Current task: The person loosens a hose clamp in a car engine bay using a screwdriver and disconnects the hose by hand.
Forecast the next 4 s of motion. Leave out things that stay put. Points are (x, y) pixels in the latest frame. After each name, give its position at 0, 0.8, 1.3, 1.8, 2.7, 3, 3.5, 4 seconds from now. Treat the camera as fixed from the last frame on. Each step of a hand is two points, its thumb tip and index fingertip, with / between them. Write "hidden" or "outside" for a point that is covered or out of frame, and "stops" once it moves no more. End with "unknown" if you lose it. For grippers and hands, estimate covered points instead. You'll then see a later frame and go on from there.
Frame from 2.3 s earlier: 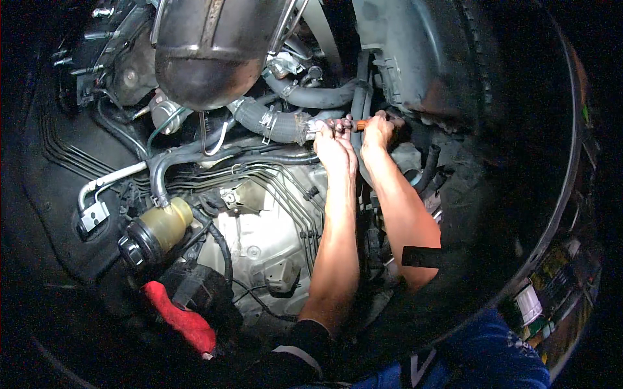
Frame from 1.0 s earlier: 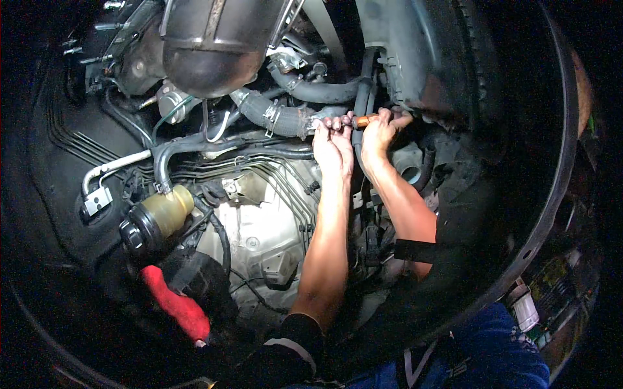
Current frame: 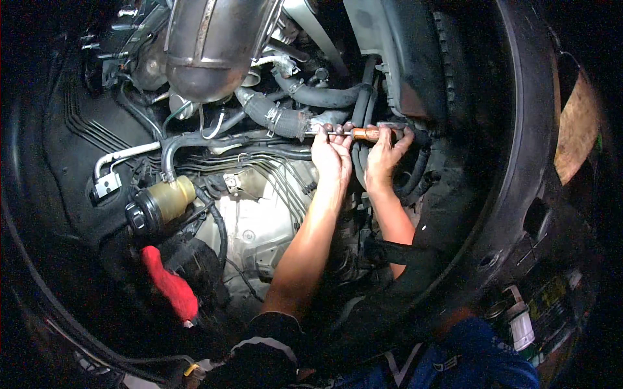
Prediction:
orange-handled screwdriver: (356, 133) (351, 135) (353, 141) (342, 155) (329, 177) (326, 177) (338, 168) (340, 165)
left hand: (315, 125)/(328, 125) (321, 123)/(325, 122) (323, 124)/(331, 128) (319, 131)/(324, 132) (313, 141)/(319, 148) (314, 142)/(323, 150) (314, 140)/(324, 144) (318, 137)/(325, 143)
right hand: (385, 126)/(394, 125) (369, 128)/(380, 125) (365, 136)/(372, 135) (354, 158)/(360, 156) (330, 192)/(337, 179) (327, 188)/(339, 172) (340, 181)/(343, 158) (341, 176)/(342, 154)

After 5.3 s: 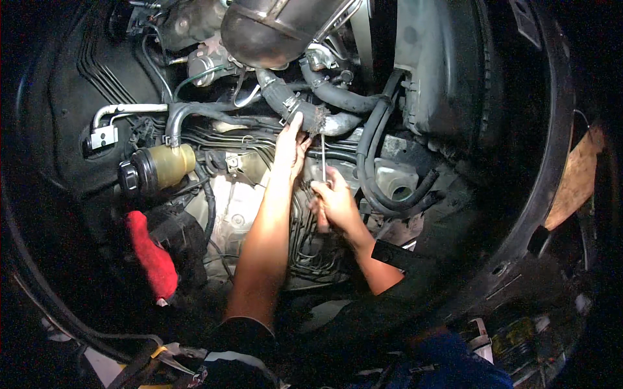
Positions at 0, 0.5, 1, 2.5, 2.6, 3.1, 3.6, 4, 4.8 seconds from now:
orange-handled screwdriver: (324, 187) (344, 180) (338, 158) (361, 133) stops
left hand: (300, 115)/(305, 117) (298, 99)/(296, 98) (295, 102)/(293, 104) (299, 103)/(297, 102) (304, 104)/(302, 104) (301, 104)/(300, 104) stops
right hand: (314, 184)/(320, 170) (335, 181)/(337, 166) (334, 163)/(336, 146) (338, 122)/(347, 127) (340, 121)/(349, 125) (335, 116)/(344, 120) (332, 114)/(342, 122) (328, 114)/(340, 119) (325, 114)/(340, 124)

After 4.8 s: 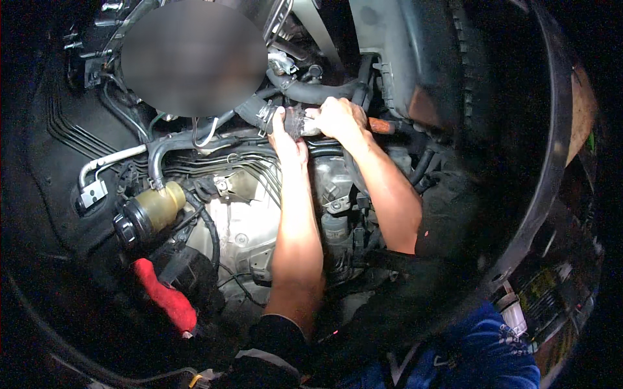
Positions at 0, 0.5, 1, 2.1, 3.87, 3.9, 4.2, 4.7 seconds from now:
left hand: (280, 110)/(279, 109) (279, 111)/(277, 108) (279, 110)/(281, 109) (278, 106)/(279, 107) (293, 126)/(293, 132) (308, 133)/(300, 134) (341, 130)/(338, 124) (362, 126)/(344, 125)
right hand: (308, 113)/(326, 119) (315, 120)/(329, 126) (319, 115)/(333, 118) (316, 112)/(331, 121) (344, 133)/(346, 121) (349, 134)/(351, 122) (347, 134)/(351, 125) (384, 123)/(384, 120)

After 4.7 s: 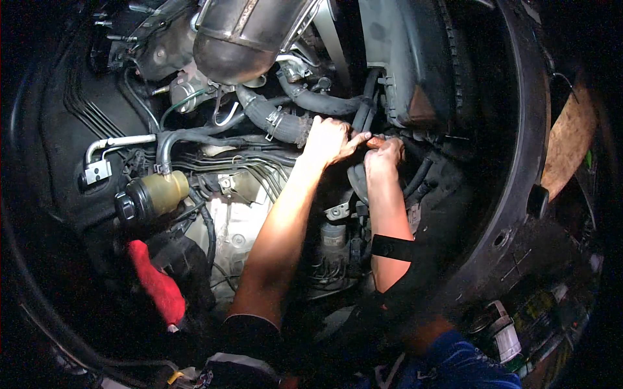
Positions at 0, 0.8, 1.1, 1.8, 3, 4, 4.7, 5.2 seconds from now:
orange-handled screwdriver: (362, 139) (359, 134) (353, 136) (352, 137) (327, 179) (329, 183) (312, 171) (312, 171)
left hand: (366, 138)/(348, 137) (372, 138)/(348, 137) (368, 138)/(347, 135) (362, 150)/(347, 137) (303, 146)/(316, 154) (305, 147)/(325, 152) (375, 222)/(377, 191) (379, 202)/(382, 182)
right hand: (386, 137)/(387, 135) (395, 132)/(391, 133) (399, 129)/(392, 130) (390, 132)/(385, 133) (329, 192)/(336, 187) (363, 197)/(365, 171) (394, 239)/(394, 221) (387, 227)/(396, 199)

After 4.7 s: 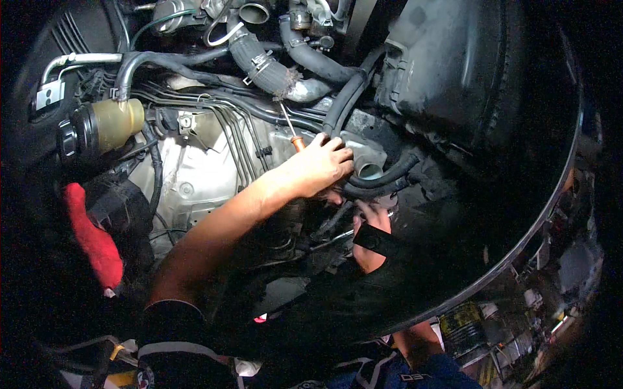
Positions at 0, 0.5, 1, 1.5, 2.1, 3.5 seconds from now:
orange-handled screwdriver: (296, 142) (296, 142) (296, 142) (296, 142) (296, 142) (333, 122)
pair of thin black rubber hoses: (332, 136) (334, 136) (346, 113) (379, 24) (375, 16) (381, 15)
left hand: (338, 198)/(349, 168) (349, 180)/(358, 160) (366, 128)/(356, 108) (414, 4)/(386, 7) (406, 25)/outside (332, 119)/(332, 128)
right hand: (355, 220)/(359, 203) (352, 207)/(367, 181) (347, 198)/(361, 179) (347, 191)/(348, 172) (343, 195)/(346, 178) (343, 140)/(340, 119)

